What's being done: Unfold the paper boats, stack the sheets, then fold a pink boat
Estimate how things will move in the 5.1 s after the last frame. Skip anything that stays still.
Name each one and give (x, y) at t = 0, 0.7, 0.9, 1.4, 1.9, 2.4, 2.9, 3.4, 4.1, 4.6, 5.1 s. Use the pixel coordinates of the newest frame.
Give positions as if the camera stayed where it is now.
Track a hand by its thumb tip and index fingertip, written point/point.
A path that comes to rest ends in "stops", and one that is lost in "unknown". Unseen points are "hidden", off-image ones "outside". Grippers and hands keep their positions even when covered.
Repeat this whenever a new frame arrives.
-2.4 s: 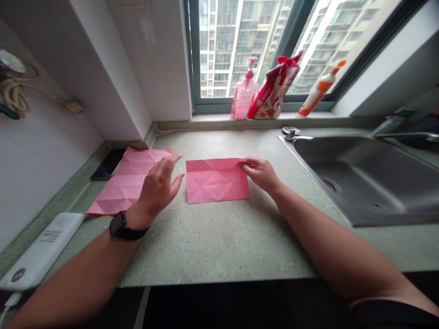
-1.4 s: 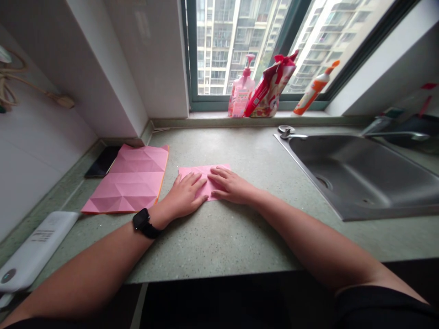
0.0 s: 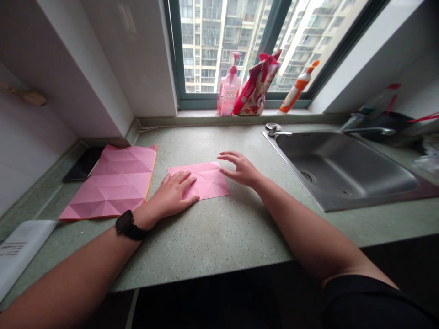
creased pink paper sheet: (199, 181) (196, 182) (195, 181) (196, 180) (196, 176) (195, 173) (202, 167) (202, 174) (207, 174) (201, 181) (197, 178)
left hand: (198, 198)/(198, 180) (187, 202)/(183, 176) (176, 205)/(174, 174) (191, 202)/(195, 190) (186, 188)/(190, 187) (185, 183)/(186, 186) (176, 175)/(178, 176) (177, 169)/(172, 174) (177, 175)/(172, 166) (179, 185)/(185, 186) (183, 188)/(191, 186)
right hand: (218, 174)/(213, 162) (207, 197)/(198, 181) (207, 197)/(199, 181) (207, 195)/(199, 180) (210, 196)/(198, 179) (208, 195)/(199, 181) (214, 171)/(212, 168) (225, 158)/(221, 153) (215, 168)/(211, 167) (225, 166)/(218, 161) (214, 181)/(203, 180)

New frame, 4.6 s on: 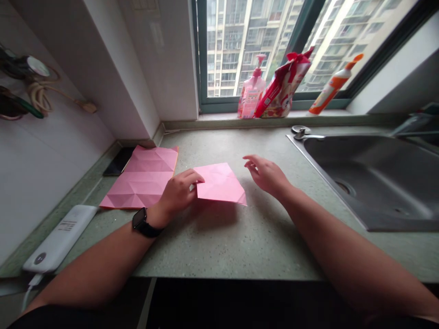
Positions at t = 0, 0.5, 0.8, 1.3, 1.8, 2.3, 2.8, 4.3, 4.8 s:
creased pink paper sheet: (219, 184) (216, 180) (217, 180) (220, 178) (220, 178) (214, 177) stops
left hand: (199, 186)/(204, 187) (201, 188)/(210, 188) (204, 190)/(209, 188) (203, 189)/(196, 159) (211, 194)/(223, 192) (212, 194)/(218, 189) (209, 203)/(214, 198) (210, 205)/(214, 198) (218, 207)/(217, 196)
right hand: (245, 170)/(238, 164) (232, 185)/(222, 183) (233, 188)/(225, 188) (236, 177)/(233, 166) (238, 176)/(232, 163) (228, 184)/(221, 178) (222, 205)/(214, 195) (245, 170)/(239, 170) (228, 192)/(221, 192)

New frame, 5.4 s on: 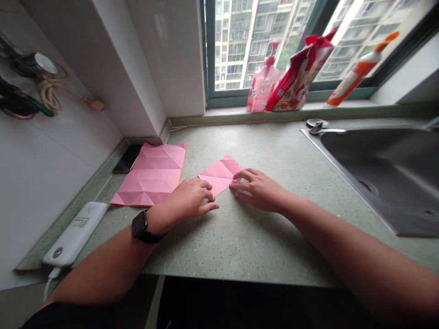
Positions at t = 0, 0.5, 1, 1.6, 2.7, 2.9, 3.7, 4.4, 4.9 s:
creased pink paper sheet: (221, 176) (221, 176) (221, 176) (221, 176) (213, 166) (213, 178) (219, 182) stops
left hand: (217, 208)/(212, 205) (216, 206)/(212, 205) (215, 204)/(212, 206) (204, 183)/(203, 171) (210, 185)/(227, 180) (221, 198)/(234, 183) (222, 210)/(230, 203) (221, 207)/(230, 196) (221, 213)/(230, 206)
right hand: (235, 195)/(227, 191) (239, 187)/(233, 186) (250, 174)/(249, 177) (240, 186)/(233, 186) (242, 179)/(237, 154) (236, 190)/(229, 186) (242, 182)/(238, 178) (236, 190)/(232, 190) (234, 203)/(229, 206)

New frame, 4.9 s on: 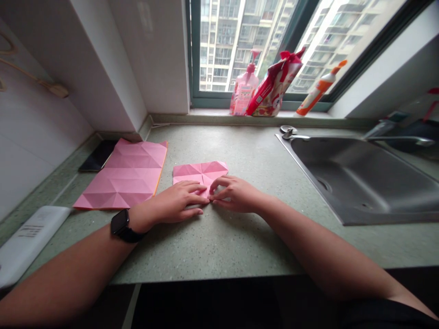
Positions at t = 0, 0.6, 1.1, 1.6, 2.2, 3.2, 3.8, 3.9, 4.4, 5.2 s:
left hand: (201, 213)/(210, 206) (202, 214)/(209, 206) (202, 214)/(210, 205) (190, 196)/(201, 192) (193, 189)/(195, 186) (201, 206)/(208, 201) (204, 210)/(209, 206) (202, 207)/(206, 204) (188, 189)/(189, 191) (179, 180)/(179, 178)
right hand: (214, 202)/(210, 205) (223, 181)/(223, 185) (230, 169)/(225, 170) (220, 186)/(216, 190) (217, 198)/(212, 199) (215, 197)/(208, 197) stops

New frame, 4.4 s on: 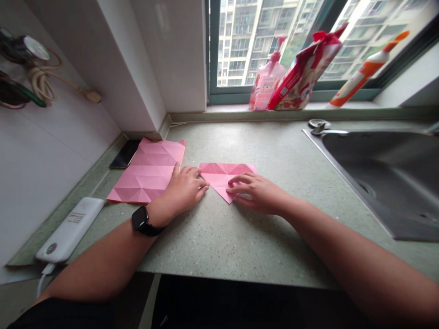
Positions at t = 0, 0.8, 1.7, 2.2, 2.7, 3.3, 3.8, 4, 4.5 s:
creased pink paper sheet: (226, 179) (226, 179) (223, 179) (227, 179) (223, 176) (225, 190) (221, 193) (219, 193) (228, 192)
left hand: (206, 187)/(206, 189) (197, 178)/(196, 176) (222, 214)/(230, 206) (221, 210)/(228, 205) (217, 200)/(220, 200) (210, 187)/(208, 181) (207, 180)/(215, 172) (202, 164)/(211, 158) (220, 200)/(216, 199)
right hand: (233, 199)/(227, 198) (233, 199)/(226, 197) (231, 190)/(226, 183) (246, 169)/(242, 156) (239, 185)/(232, 184) (235, 207)/(219, 204) (241, 188)/(230, 189) (239, 190)/(229, 192) (238, 190)/(241, 195)

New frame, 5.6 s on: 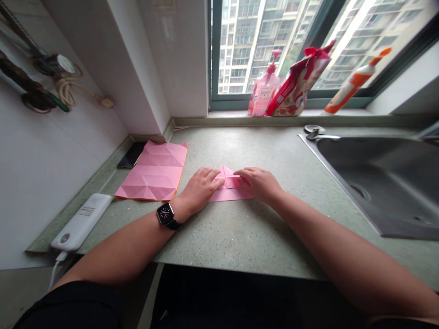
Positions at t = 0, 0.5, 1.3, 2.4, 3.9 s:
left hand: (218, 186)/(223, 182) (220, 190)/(228, 186) (219, 193)/(224, 189) (222, 195)/(226, 188) (198, 185)/(205, 186)
right hand: (240, 178)/(234, 177) (239, 179)/(231, 180) (235, 188)/(228, 193) (243, 176)/(237, 176) (233, 189)/(227, 187)

